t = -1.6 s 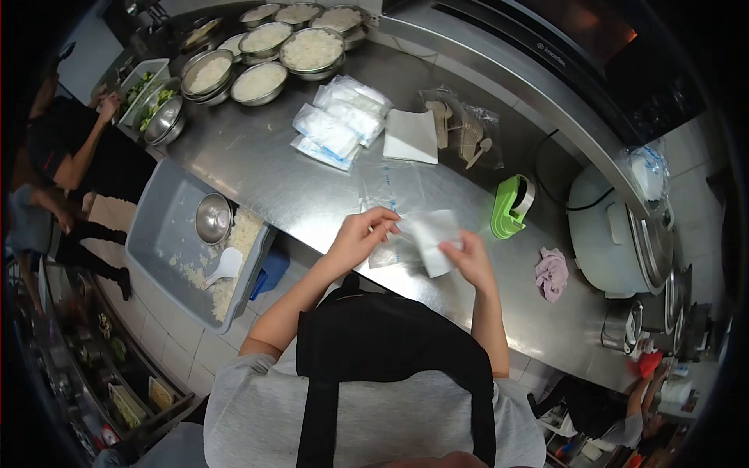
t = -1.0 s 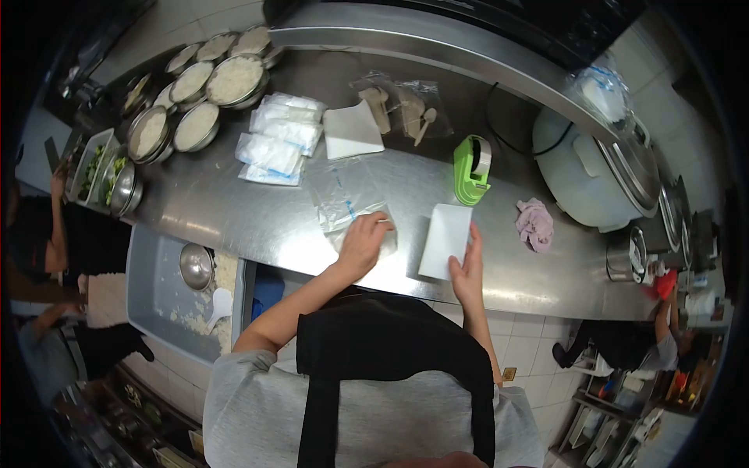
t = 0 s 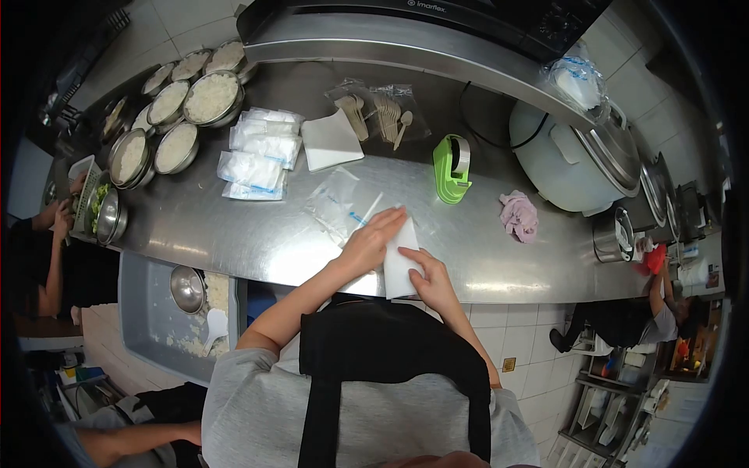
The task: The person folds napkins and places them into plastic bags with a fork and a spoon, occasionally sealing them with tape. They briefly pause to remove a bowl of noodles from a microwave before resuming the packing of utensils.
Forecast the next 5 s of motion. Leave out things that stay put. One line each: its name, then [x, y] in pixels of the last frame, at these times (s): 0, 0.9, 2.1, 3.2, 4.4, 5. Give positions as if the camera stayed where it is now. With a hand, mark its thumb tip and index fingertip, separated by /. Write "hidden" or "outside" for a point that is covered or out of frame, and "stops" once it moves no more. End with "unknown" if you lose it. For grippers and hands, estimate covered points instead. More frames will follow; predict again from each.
white paper napkin: [400, 257] [351, 219] [332, 209] [336, 212] [330, 200] [336, 215]
clear plastic bag with blue print: [348, 211] [363, 232] [367, 220] [369, 235] [355, 214] [363, 220]
beige disposable fork: hidden hidden hidden hidden [378, 128] [316, 217]
left hand: [378, 237]/[403, 213] [397, 280]/[427, 254] [356, 230]/[338, 193] [351, 234]/[344, 197] [349, 233]/[341, 197] [308, 190]/[316, 183]
right hand: [414, 267]/[406, 248] [359, 220]/[361, 196] [407, 213]/[408, 218] [375, 151]/[377, 152] [378, 129]/[384, 128] [393, 143]/[404, 144]

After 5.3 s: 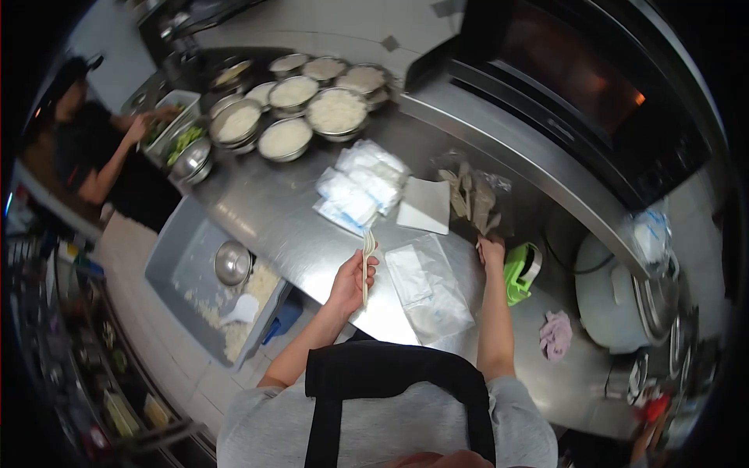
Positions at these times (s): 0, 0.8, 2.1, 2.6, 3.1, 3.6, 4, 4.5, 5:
white paper napkin: [408, 274] [408, 274] [408, 274] [416, 281] hidden hidden hidden [368, 284] [368, 292]
clear plastic bag with blue print: [428, 289] [428, 289] [422, 291] [435, 285] [430, 244] [418, 236] [391, 262] [383, 284] [382, 290]
beige disposable fork: [366, 267] [339, 311] [454, 314] [441, 295] hidden hidden hidden hidden hidden
beige disposable spoon: [490, 227] [335, 296] [451, 307] [437, 292] hidden hidden hidden hidden hidden
left hand: [354, 246]/[371, 243] [320, 275]/[322, 265] [448, 315]/[460, 305] [465, 273]/[461, 270] [418, 210]/[410, 213] [350, 247]/[345, 239] [334, 279]/[332, 280] [347, 309]/[349, 306] [338, 301]/[336, 301]
right hand: [477, 234]/[479, 240] [344, 314]/[341, 318] [461, 327]/[453, 331] [461, 310]/[456, 311] [490, 252]/[490, 237] [435, 208]/[439, 204] [443, 256]/[446, 254] [396, 304]/[398, 295] [422, 287]/[425, 289]

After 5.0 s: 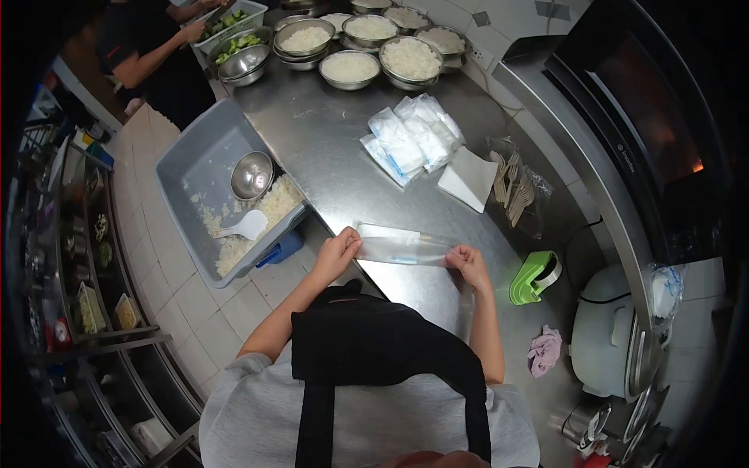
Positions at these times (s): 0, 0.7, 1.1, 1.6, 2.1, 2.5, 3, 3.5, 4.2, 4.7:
white paper napkin: [389, 242] [389, 242] [391, 239] [388, 242] [385, 245] [398, 232] [411, 218] [395, 229] [369, 231] hidden
clear plastic bag with blue print: [403, 246] [404, 243] [403, 241] [408, 240] [405, 226] [412, 201] [409, 225] [396, 235] [371, 239] [356, 230]
left hand: [360, 240]/[357, 239] [361, 230]/[356, 231] [385, 249]/[399, 225] [393, 239]/[403, 230] [381, 239]/[397, 237] [398, 228]/[408, 207] [394, 252]/[392, 251] [372, 228]/[374, 246] [374, 244]/[386, 245] [354, 235]/[366, 235]
right hand: [445, 255]/[447, 258] [453, 240]/[455, 243] [453, 238]/[455, 242] [422, 240]/[426, 228] [429, 226]/[422, 225] [420, 200]/[421, 199] [414, 260]/[415, 259] [414, 244]/[412, 250] [389, 253]/[390, 259] [486, 266]/[460, 265]

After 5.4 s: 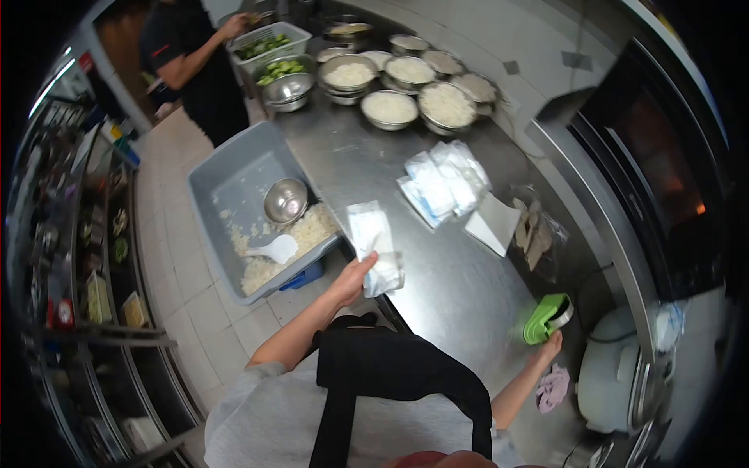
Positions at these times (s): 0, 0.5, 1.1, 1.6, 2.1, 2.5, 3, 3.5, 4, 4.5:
clear plastic bag with blue print: [374, 248] [373, 258] [360, 263] [362, 267] [364, 265] [380, 262] [379, 240] [379, 204] [354, 207] [382, 234]
left hand: [375, 251]/[384, 253] [374, 258]/[378, 259] [360, 267]/[371, 266] [363, 270]/[371, 269] [365, 269]/[373, 267] [382, 267]/[390, 270] [379, 242]/[389, 244] [372, 201]/[388, 207] [344, 207]/[362, 211] [380, 241]/[388, 238]
right hand: [557, 326]/[555, 324] [551, 327]/[549, 325] [555, 326]/[546, 325] [552, 330]/[551, 324] [549, 334]/[553, 328] [549, 336]/[547, 332] [535, 343]/[534, 342] [433, 233]/[432, 215] [349, 206]/[369, 175] [393, 263]/[386, 276]

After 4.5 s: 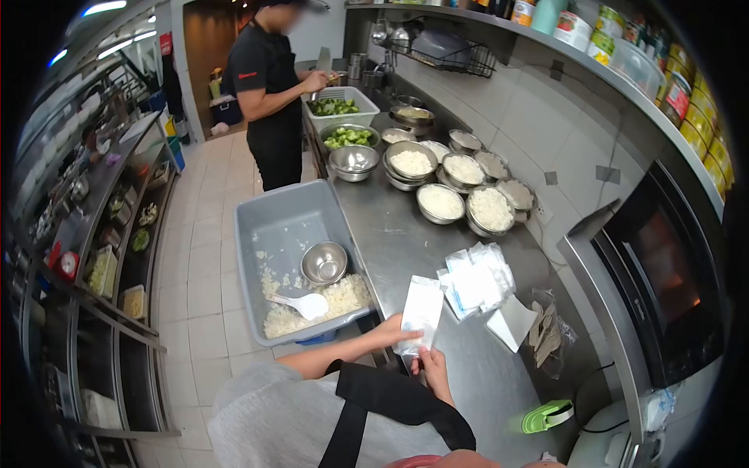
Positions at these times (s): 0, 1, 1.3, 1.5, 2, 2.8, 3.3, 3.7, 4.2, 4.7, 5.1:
clear plastic bag with blue print: [419, 316] [488, 277] [477, 272] [477, 272] [477, 272] [477, 272] [477, 272] [477, 272] [477, 272] hidden hidden
clear plastic bag with blue print: hidden hidden hidden hidden hidden hidden hidden hidden hidden [663, 409] [594, 425]
left hand: [419, 322]/[423, 321] [408, 342]/[413, 332] [408, 343]/[413, 334] [434, 350]/[442, 342] [459, 358]/[469, 350] [429, 361]/[438, 347] [411, 355]/[418, 343] [440, 355]/[451, 346] [486, 381]/[497, 373] [635, 431]/[650, 419] [633, 436]/[644, 426]
right hand: [423, 343]/[413, 353] [512, 301]/[510, 312] [501, 380]/[501, 380] [535, 455]/[538, 455] outside [542, 343]/[542, 342] [566, 343]/[564, 347] [655, 413]/[656, 415] [662, 407]/[663, 409] [663, 414]/[665, 415] outside

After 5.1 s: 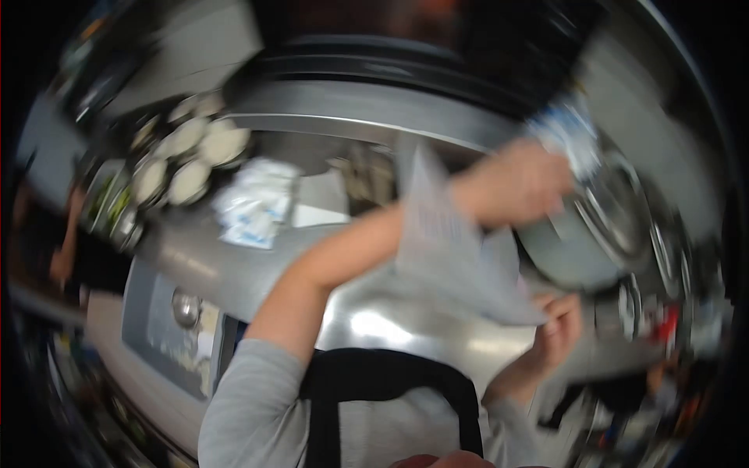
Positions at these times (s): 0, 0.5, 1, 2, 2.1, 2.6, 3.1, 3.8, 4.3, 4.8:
clear plastic bag with blue print: [456, 246] [361, 308] [177, 308] [237, 286] [245, 294] [256, 302] [250, 301] [254, 272] [274, 273] [271, 277]
left hand: [550, 211]/[559, 186] [356, 308]/[362, 301] [162, 301]/[166, 291] [227, 273]/[220, 250] [241, 274]/[236, 248] [245, 282]/[244, 284] [225, 301]/[234, 294] [261, 323]/[268, 304] [266, 322]/[277, 317] [259, 314]/[263, 302]
right hand: [550, 321]/[547, 317] [478, 270]/[481, 270] [496, 264]/[503, 266] [235, 278]/[242, 278] [243, 278]/[253, 279] [261, 282]/[267, 275] [276, 297]/[266, 285] [301, 300]/[294, 285] [314, 215]/[314, 212] [313, 211]/[313, 209]

